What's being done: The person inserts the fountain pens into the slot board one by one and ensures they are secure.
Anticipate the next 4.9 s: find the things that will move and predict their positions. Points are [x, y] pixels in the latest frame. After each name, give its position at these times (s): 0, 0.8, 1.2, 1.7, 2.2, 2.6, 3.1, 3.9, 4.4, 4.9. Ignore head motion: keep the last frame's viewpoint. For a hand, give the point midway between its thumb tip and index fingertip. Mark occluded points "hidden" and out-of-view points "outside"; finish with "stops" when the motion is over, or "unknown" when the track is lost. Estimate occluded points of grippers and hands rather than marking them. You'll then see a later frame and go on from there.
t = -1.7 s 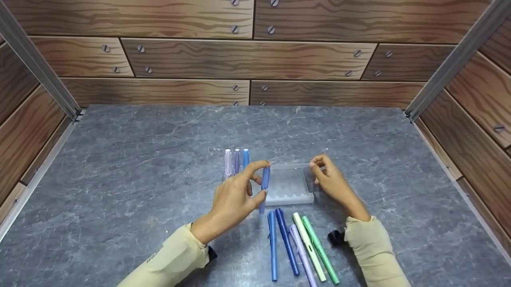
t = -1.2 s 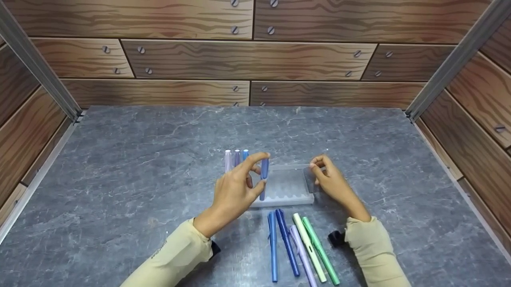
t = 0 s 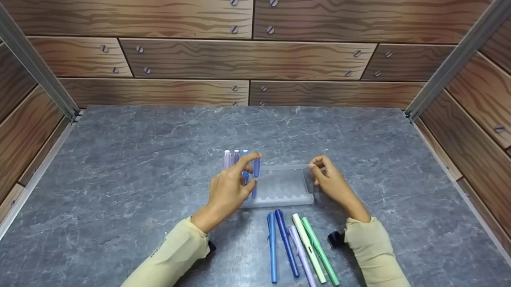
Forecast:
left hand: [266, 170] [266, 174] [266, 174] [265, 171] [264, 171] [268, 182] [276, 200] [279, 221] [277, 225] [277, 227]

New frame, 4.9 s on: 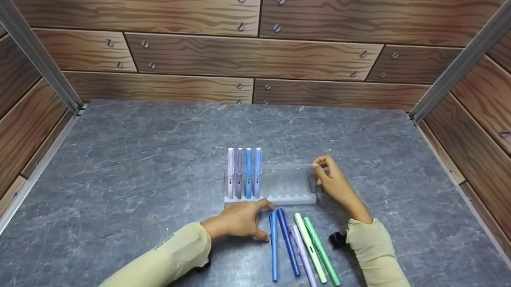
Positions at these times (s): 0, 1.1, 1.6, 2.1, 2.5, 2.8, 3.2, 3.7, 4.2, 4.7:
medium blue fountain pen: [274, 245] [268, 243] [266, 238] [266, 229] [266, 217] [268, 208] [268, 199] [268, 183] [267, 175] [268, 176]
left hand: [279, 226] [278, 226] [277, 219] [276, 209] [273, 197] [275, 190] [275, 184] [276, 173] [274, 168] [277, 169]

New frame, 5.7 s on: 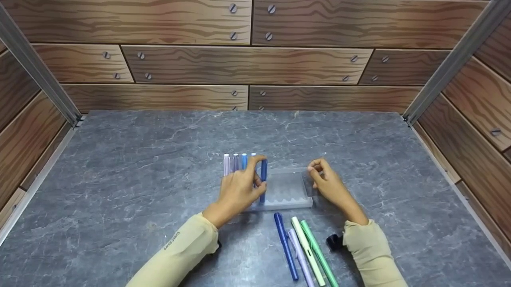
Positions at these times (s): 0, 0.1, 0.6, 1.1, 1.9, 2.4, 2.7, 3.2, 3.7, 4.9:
left hand: [272, 173] [272, 173] [272, 170] [279, 183] [289, 206] [292, 221] [292, 224] [291, 227] stops

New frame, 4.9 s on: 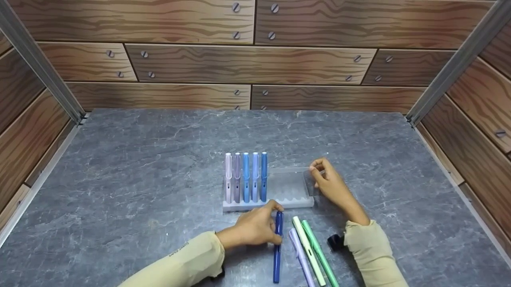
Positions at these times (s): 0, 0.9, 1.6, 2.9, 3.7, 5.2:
navy blue fountain pen: [278, 246] [282, 227] [279, 205] [275, 181] stops
left hand: [289, 228] [293, 210] [289, 192] [283, 173] stops

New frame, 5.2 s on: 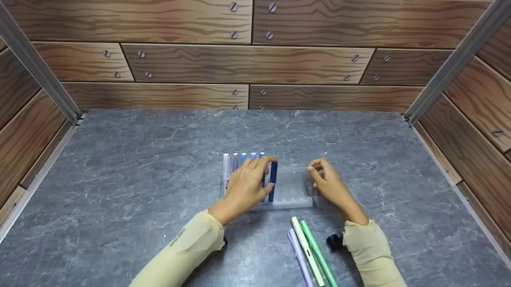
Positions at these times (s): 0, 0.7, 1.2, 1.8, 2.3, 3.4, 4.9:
left hand: [281, 175] [279, 171] [287, 180] [297, 200] [301, 219] [301, 245] [297, 244]

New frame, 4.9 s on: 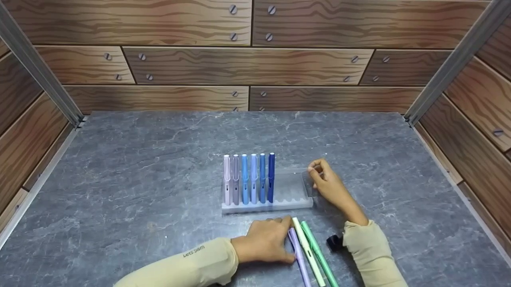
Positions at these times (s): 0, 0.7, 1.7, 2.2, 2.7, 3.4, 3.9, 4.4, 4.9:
lavender fountain pen: [299, 259] [286, 247] [286, 230] [285, 206] [284, 189] [282, 178] stops
left hand: [297, 245] [291, 229] [292, 211] [291, 191] [288, 176] stops

